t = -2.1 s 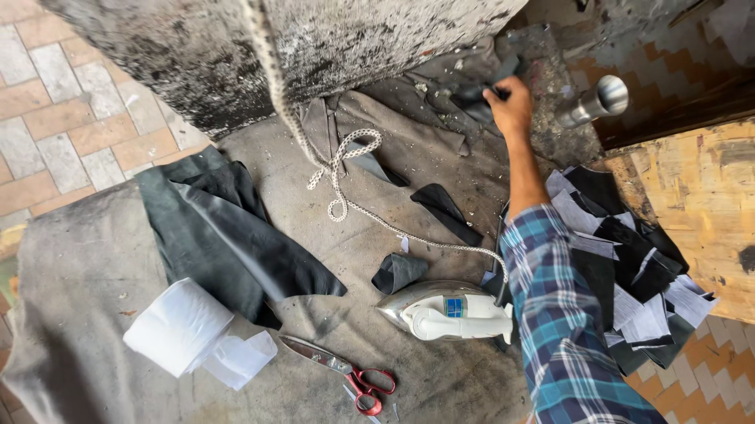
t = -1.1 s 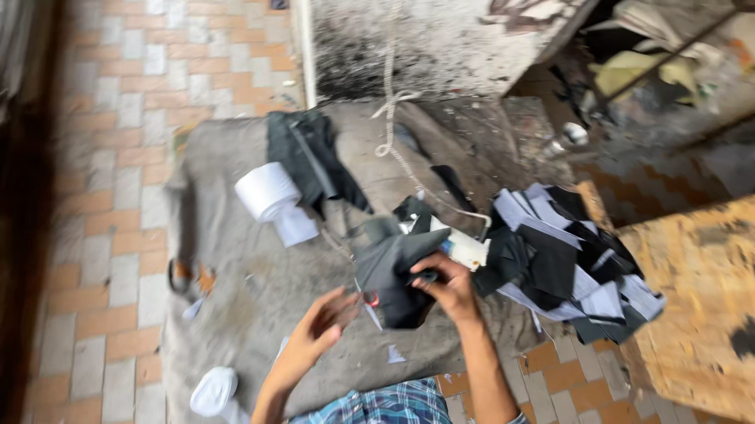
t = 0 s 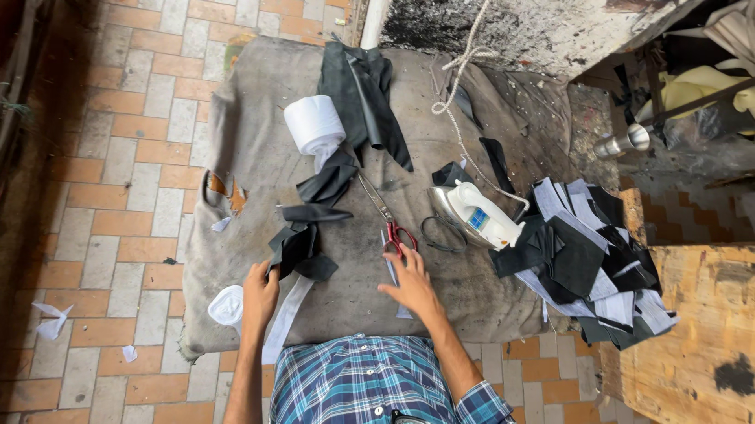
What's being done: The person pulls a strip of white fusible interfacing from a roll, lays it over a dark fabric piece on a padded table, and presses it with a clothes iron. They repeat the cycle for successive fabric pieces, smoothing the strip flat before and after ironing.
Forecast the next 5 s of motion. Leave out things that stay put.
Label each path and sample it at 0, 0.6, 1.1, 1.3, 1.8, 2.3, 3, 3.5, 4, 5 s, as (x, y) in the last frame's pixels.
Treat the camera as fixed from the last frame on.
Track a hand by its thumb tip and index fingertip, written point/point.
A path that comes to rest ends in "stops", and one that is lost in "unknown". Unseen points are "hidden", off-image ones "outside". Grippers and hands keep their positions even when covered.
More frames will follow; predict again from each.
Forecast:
red-handled scissors: (389, 221) (378, 176) stops
dark rectangular fabric piece: (297, 250) (313, 258) (326, 265) (329, 268) (330, 273) (331, 288) (388, 310) (388, 270) (379, 280) (392, 268)
thin white interfacing sliver: (388, 257) (385, 231) (388, 231) (388, 231) (388, 231) (388, 231) (471, 319) (467, 318) stops
left hand: (277, 265)/(277, 261) (300, 273)/(302, 258) (317, 285)/(320, 271) (321, 284)/(323, 270) (317, 298)/(320, 283) (318, 311)/(316, 295) (372, 312)/(374, 310) (351, 283)/(369, 271) (350, 289)/(356, 275) (326, 320)/(322, 311)
right hand: (382, 285)/(386, 251) (379, 271)/(391, 238) (466, 375)/(466, 361) (411, 322)/(411, 299) (442, 278)/(446, 254) (437, 288)/(429, 263) (437, 322)/(416, 277) (423, 277)/(406, 270) (405, 288)/(401, 279) (345, 321)/(334, 295)

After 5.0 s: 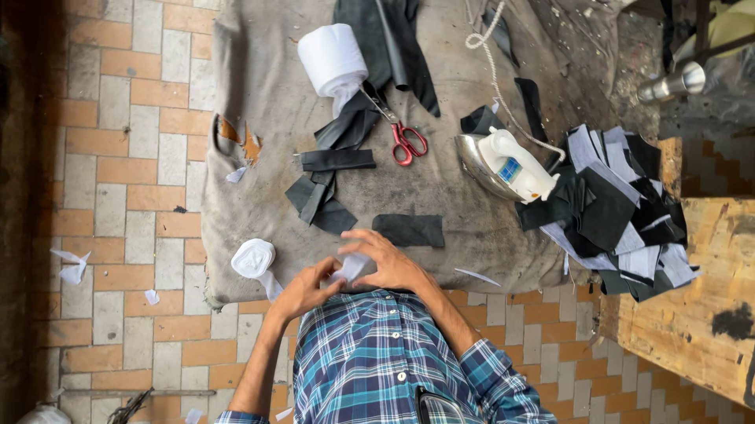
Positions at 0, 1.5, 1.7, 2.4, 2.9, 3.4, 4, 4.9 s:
large white interfacing roll: (333, 59) (333, 59) (333, 59) (333, 59) (338, 60) (437, 181) (378, 199) (266, 236)
small white interfacing roll: (252, 258) (316, 234) (356, 186) (619, 32) (564, 81) (557, 82) stops
left hand: (342, 282)/(337, 273) (334, 238)/(312, 216) (370, 204)/(342, 165) (344, 74)/(318, 37) (353, 95)/(325, 31) (439, 219)/(428, 148) (381, 231)/(374, 172) (334, 253)/(316, 227)
right hand: (363, 283)/(350, 257) (333, 272)/(323, 215) (357, 210)/(355, 158) outside/(648, 1) (550, 80)/(579, 56) (427, 227)/(464, 200) (439, 290)/(439, 283) (425, 245)/(419, 240)

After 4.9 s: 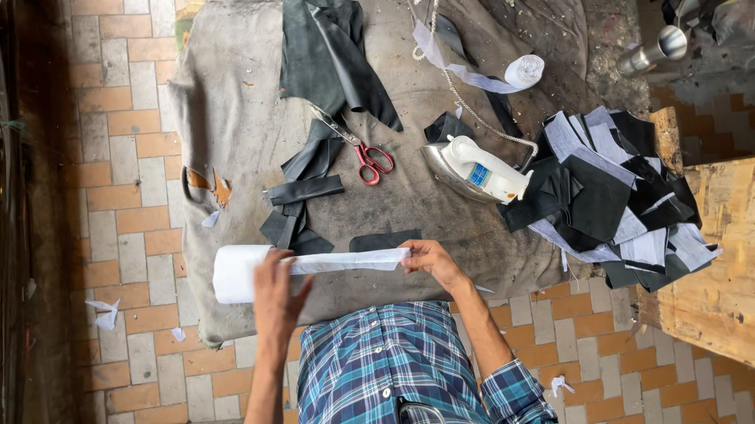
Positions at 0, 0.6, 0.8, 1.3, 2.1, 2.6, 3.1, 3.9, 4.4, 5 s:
white clothes iron: (477, 171) (477, 171) (477, 171) (477, 171) (477, 171) (477, 171) (477, 171) (475, 167) (460, 211) (438, 244)
left hand: (313, 280)/(290, 258) (352, 289)/(349, 279) (350, 285)/(345, 280) (359, 251)/(345, 245) (366, 250)/(362, 234) (373, 264)/(379, 244) (372, 266)/(372, 246) (371, 265)/(380, 242) (371, 266)/(369, 233) (347, 269)/(348, 248)
right hand: (406, 259)/(400, 254) (380, 310)/(373, 270) (383, 300)/(384, 287) (408, 245)/(413, 233) (415, 239)/(423, 232) (422, 242)/(418, 233) (397, 255)/(401, 219) (458, 171)/(472, 145) (431, 221)/(451, 206) (421, 263)/(442, 252)

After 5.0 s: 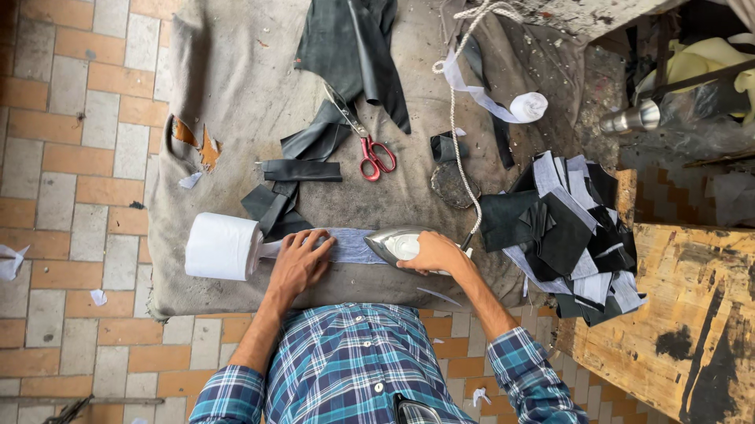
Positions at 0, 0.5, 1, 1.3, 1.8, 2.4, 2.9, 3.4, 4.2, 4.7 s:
white clothes iron: (415, 250) (416, 253) (415, 252) (434, 251) (374, 248) (375, 251) (375, 253) (386, 245) (357, 259) (353, 254)
left hand: (326, 259)/(333, 238) (314, 268)/(323, 239) (314, 266)/(322, 232) (314, 263)/(322, 230) (314, 259)/(316, 230) (322, 269)/(322, 243) (316, 269)/(316, 243) (312, 256)/(311, 231) stops
right hand: (401, 266)/(422, 259) (397, 265)/(408, 255) (398, 263)/(409, 252) (425, 268)/(438, 253) (357, 267)/(379, 254) (355, 269)/(371, 263) (356, 271)/(371, 262) (378, 262)/(390, 254) (350, 250)/(357, 269) (346, 246)/(351, 263)

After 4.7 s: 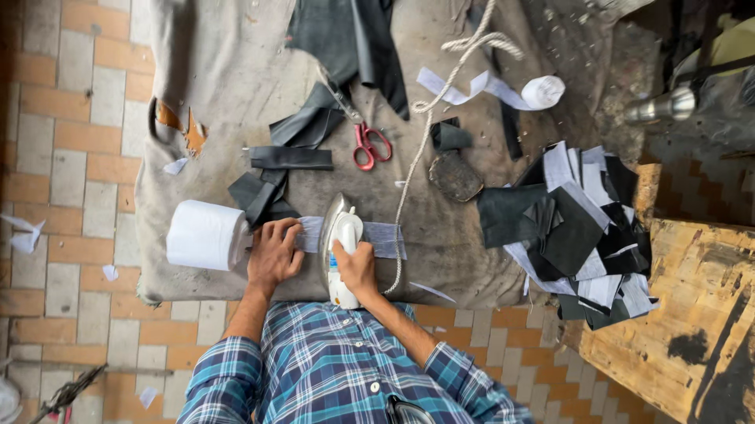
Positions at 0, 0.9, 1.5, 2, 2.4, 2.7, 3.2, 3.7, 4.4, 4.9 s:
white clothes iron: (342, 251) (407, 253) (407, 248) (465, 178) (473, 176) stops
dark rectangular fabric piece: (368, 239) (368, 239) (368, 239) (368, 239) (368, 239) (352, 236) (395, 271) (449, 268) (430, 269) (430, 269)
dark rectangular fabric piece: (278, 210) (278, 210) (278, 210) (278, 210) (278, 210) (278, 210) (280, 208) (375, 226) (373, 225) (378, 229)
left hand: (300, 250)/(301, 227) (306, 255)/(301, 232) (303, 248)/(300, 222) (303, 243)/(299, 217) (302, 244)/(300, 219) (296, 240)/(297, 216) (288, 206)/(299, 192) (377, 217)/(383, 199) (329, 220)/(336, 202) (345, 240)/(351, 223)
right hand: (334, 243)/(339, 260) (403, 248)/(413, 258) (402, 238)/(414, 248) (451, 182)/(465, 179) (431, 194)/(441, 179) (378, 247)/(389, 229) (408, 280)/(409, 256) (457, 278)/(463, 257) (389, 235)/(390, 228) (396, 248)/(397, 231)

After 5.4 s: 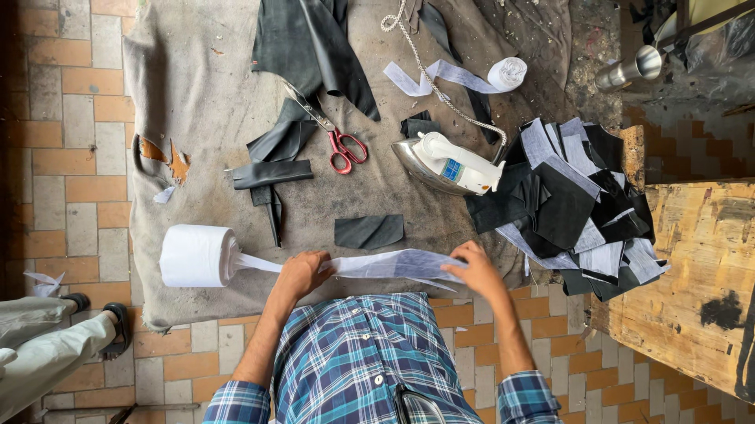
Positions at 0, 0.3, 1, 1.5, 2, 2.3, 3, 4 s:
dark rectangular fabric piece: (428, 265) (453, 230) (461, 225) stops
left hand: (334, 270)/(329, 261) (349, 247)/(340, 233) (365, 239)/(366, 224) (371, 243)/(356, 234) (374, 239)/(361, 240) (349, 231)/(327, 236) (327, 234)/(306, 229) (351, 244)/(361, 229)
right hand: (442, 267)/(451, 258) (460, 229)/(472, 211) (395, 237)/(401, 218) (405, 244)/(408, 218) (416, 246)/(416, 220) (414, 242)/(411, 219) (405, 237)/(408, 215) (402, 245)/(403, 224)

